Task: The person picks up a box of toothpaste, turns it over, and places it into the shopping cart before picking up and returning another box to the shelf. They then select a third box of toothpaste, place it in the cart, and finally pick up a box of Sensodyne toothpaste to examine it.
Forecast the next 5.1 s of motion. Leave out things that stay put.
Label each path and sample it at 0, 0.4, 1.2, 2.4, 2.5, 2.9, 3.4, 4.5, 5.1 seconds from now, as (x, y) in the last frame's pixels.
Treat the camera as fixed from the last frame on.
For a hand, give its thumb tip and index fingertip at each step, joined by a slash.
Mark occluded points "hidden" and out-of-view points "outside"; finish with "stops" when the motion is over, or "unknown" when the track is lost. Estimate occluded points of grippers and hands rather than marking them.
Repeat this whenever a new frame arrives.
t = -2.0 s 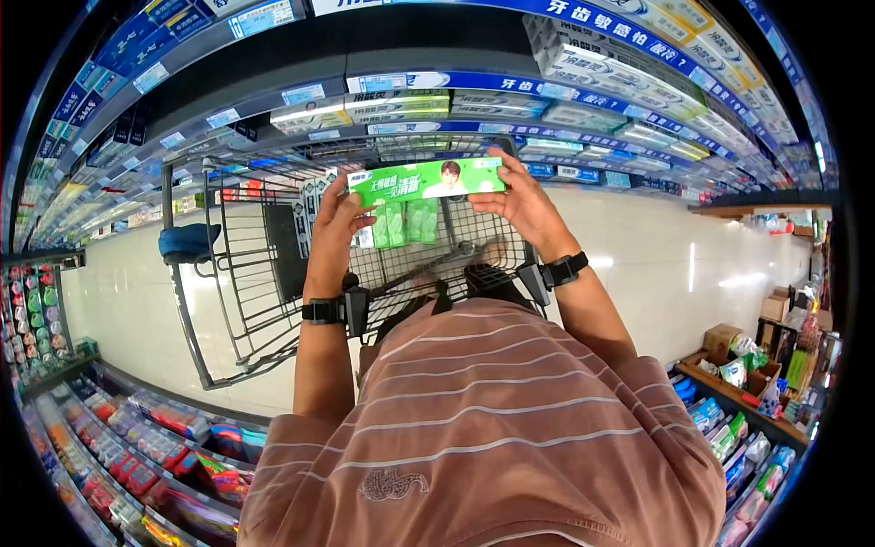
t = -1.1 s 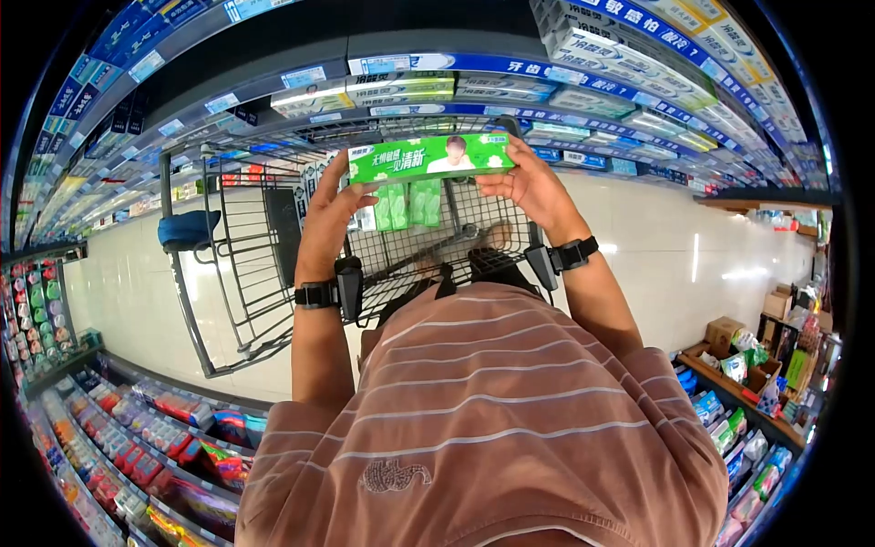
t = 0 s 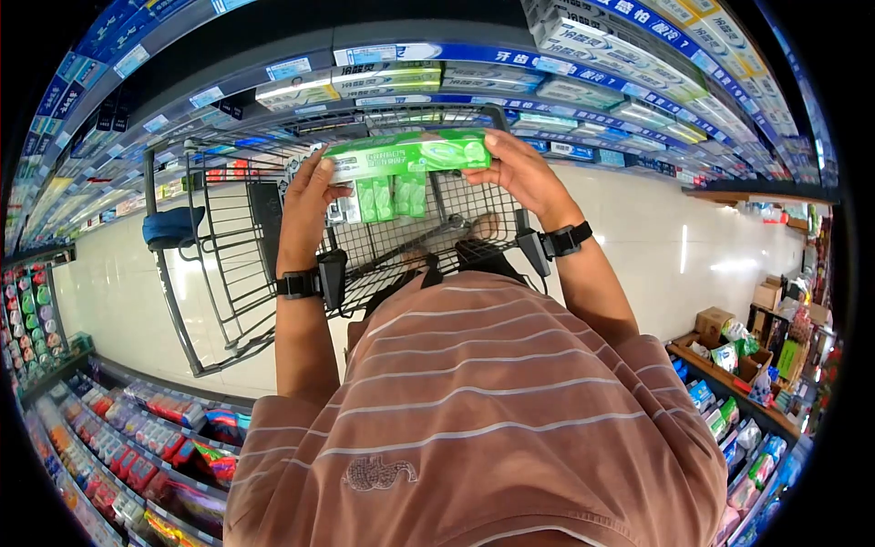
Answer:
green and white toothpaste box: (407, 155) (412, 155) (396, 161) (433, 132) (425, 133) (414, 136) (418, 146) (411, 150) (409, 152)
left hand: (327, 161)/(335, 149) (327, 158)/(339, 149) (324, 163)/(350, 176) (390, 153)/(387, 121) (365, 144)/(367, 123) (328, 150)/(341, 140) (325, 147)/(347, 161) (325, 152)/(348, 171) (324, 155)/(346, 173)
right hand: (491, 136)/(472, 137) (495, 131)/(474, 140) (467, 160)/(438, 143) (502, 127)/(471, 129) (499, 126)/(472, 132) (492, 121)/(471, 133) (499, 117)/(470, 141) (489, 121)/(462, 145) (485, 121)/(459, 145)

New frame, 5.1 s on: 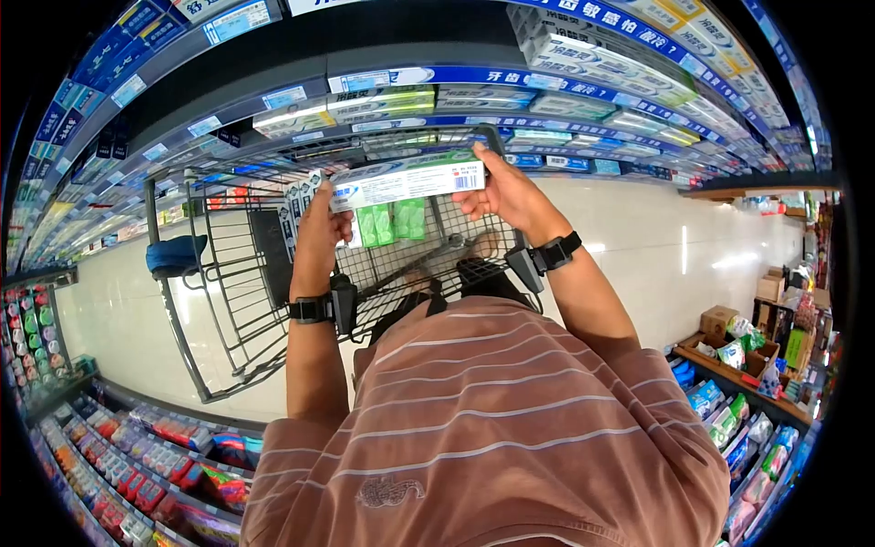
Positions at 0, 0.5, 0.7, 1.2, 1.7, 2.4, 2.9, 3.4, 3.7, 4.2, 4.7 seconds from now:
green and white toothpaste box: (407, 179) (407, 180) (407, 180) (407, 177) (419, 153) (434, 71) (450, 127) (438, 141) (470, 128) stops
left hand: (324, 185)/(346, 201) (325, 185)/(347, 200) (326, 185)/(347, 201) (324, 180)/(348, 191) (351, 159)/(348, 145) (365, 66)/(356, 66) (389, 120)/(383, 127) (377, 99)/(371, 72) (377, 99)/(373, 72) (378, 96)/(374, 72) (380, 89)/(375, 71)
right hand: (480, 145)/(456, 169) (478, 147)/(458, 174) (478, 147)/(458, 174) (479, 149)/(460, 177) (491, 148)/(483, 142) (506, 70)/(502, 63) (505, 113)/(496, 119) (489, 125)/(483, 127) (515, 121)/(512, 124) (518, 124)/(514, 126) (522, 125)/(517, 130)

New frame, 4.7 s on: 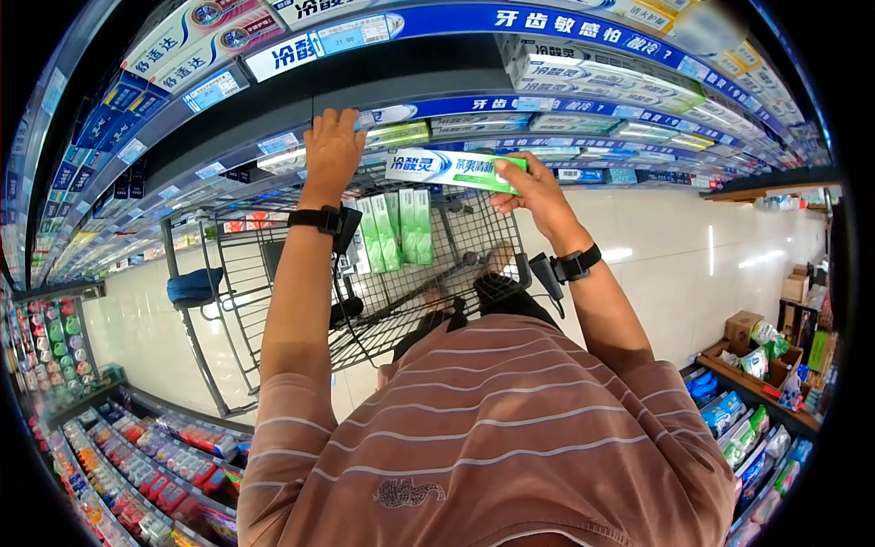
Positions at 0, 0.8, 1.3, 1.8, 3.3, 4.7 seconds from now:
left hand: (362, 132)/(355, 114) (363, 128)/(353, 115) (373, 131)/(359, 116) (401, 128)/(389, 109) (340, 132)/(329, 128) (352, 128)/(339, 123)

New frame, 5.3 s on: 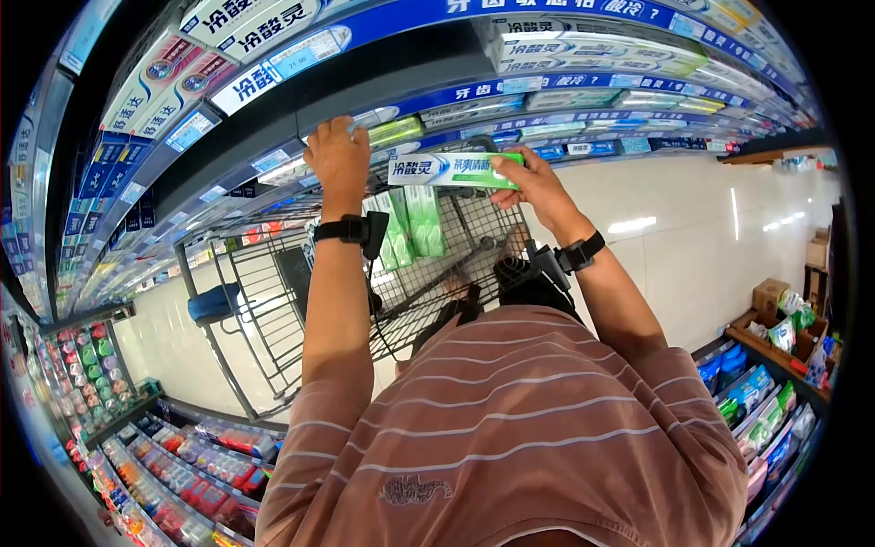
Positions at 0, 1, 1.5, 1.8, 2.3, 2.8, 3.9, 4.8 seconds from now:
green and white toothpaste box: (455, 168) (457, 168) (464, 166) (458, 167) (455, 171) (456, 169) (428, 175) (377, 222)
light blue price tag: (360, 122) (365, 121) (360, 123) (356, 124) (377, 115) (391, 113) stops
left hand: (359, 130)/(347, 122) (361, 130)/(346, 123) (346, 136)/(329, 128) (345, 140)/(327, 133) (363, 129)/(349, 124) (375, 126)/(360, 119) (344, 176)/(353, 167) (296, 228)/(331, 249)
right hand: (495, 159)/(497, 162) (498, 159)/(499, 161) (506, 157)/(507, 160) (500, 158)/(501, 160) (495, 161)/(496, 162) (496, 159)/(498, 161) (489, 149)/(481, 159) (447, 161)/(426, 196)

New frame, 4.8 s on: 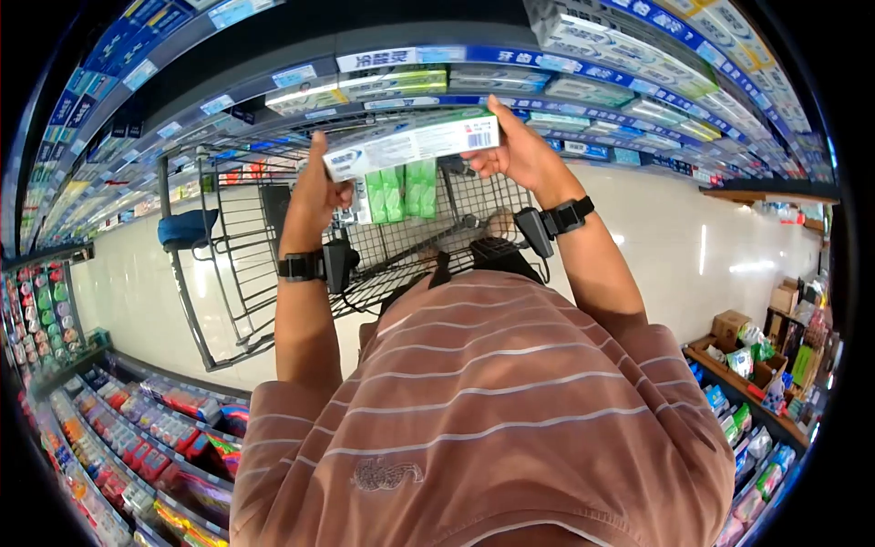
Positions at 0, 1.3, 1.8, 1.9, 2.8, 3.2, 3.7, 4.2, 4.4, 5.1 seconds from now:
green and white toothpaste box: (412, 142) (443, 191) (455, 205) (456, 205) (470, 216) (443, 179) (416, 121) (434, 54) (443, 36) (450, 22)
left hand: (320, 134)/(352, 164) (365, 200)/(390, 225) (382, 214)/(402, 240) (385, 214)/(404, 240) (404, 219)/(415, 243) (362, 188)/(384, 198) (333, 138)/(340, 124) (354, 50)/(352, 48) (370, 31)/(361, 24) (390, 15)/(372, 5)
right hand: (496, 99)/(464, 130) (507, 138)/(489, 169) (514, 151)/(497, 179) (516, 152)/(499, 180) (531, 171)/(511, 193) (515, 142)/(497, 158) (505, 102)/(486, 106) (522, 56)/(511, 54) (524, 40)/(516, 35) (522, 29)/(524, 18)

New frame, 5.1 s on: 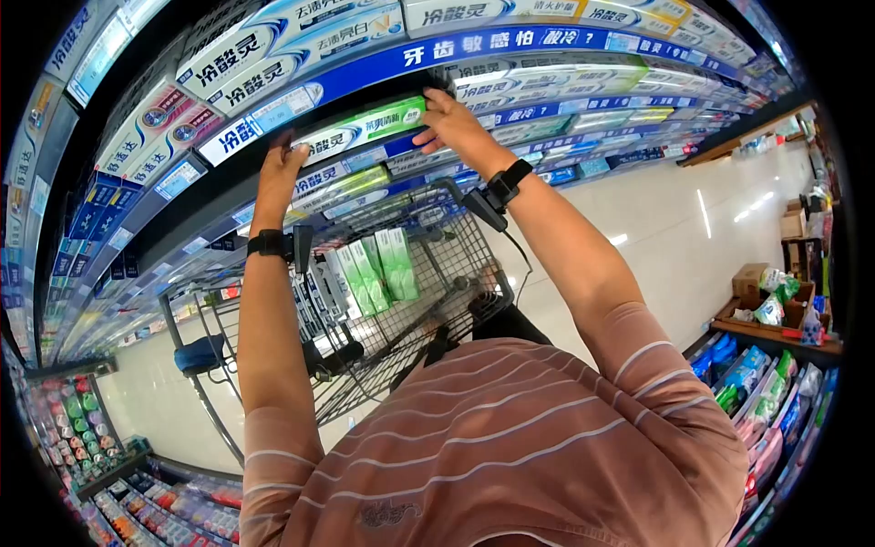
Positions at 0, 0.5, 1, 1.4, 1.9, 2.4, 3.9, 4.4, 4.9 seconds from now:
left hand: (305, 144)/(291, 132) (306, 147)/(297, 138) (311, 153)/(293, 137) (311, 153)/(298, 141) (311, 155)/(295, 141) (315, 152)/(298, 132) (316, 171)/(305, 144) stops
right hand: (422, 113)/(426, 95) (427, 121)/(426, 104) (439, 140)/(435, 121) (466, 183)/(459, 169) (472, 205)/(465, 193) (470, 213)/(463, 201) (467, 220)/(461, 211) stops

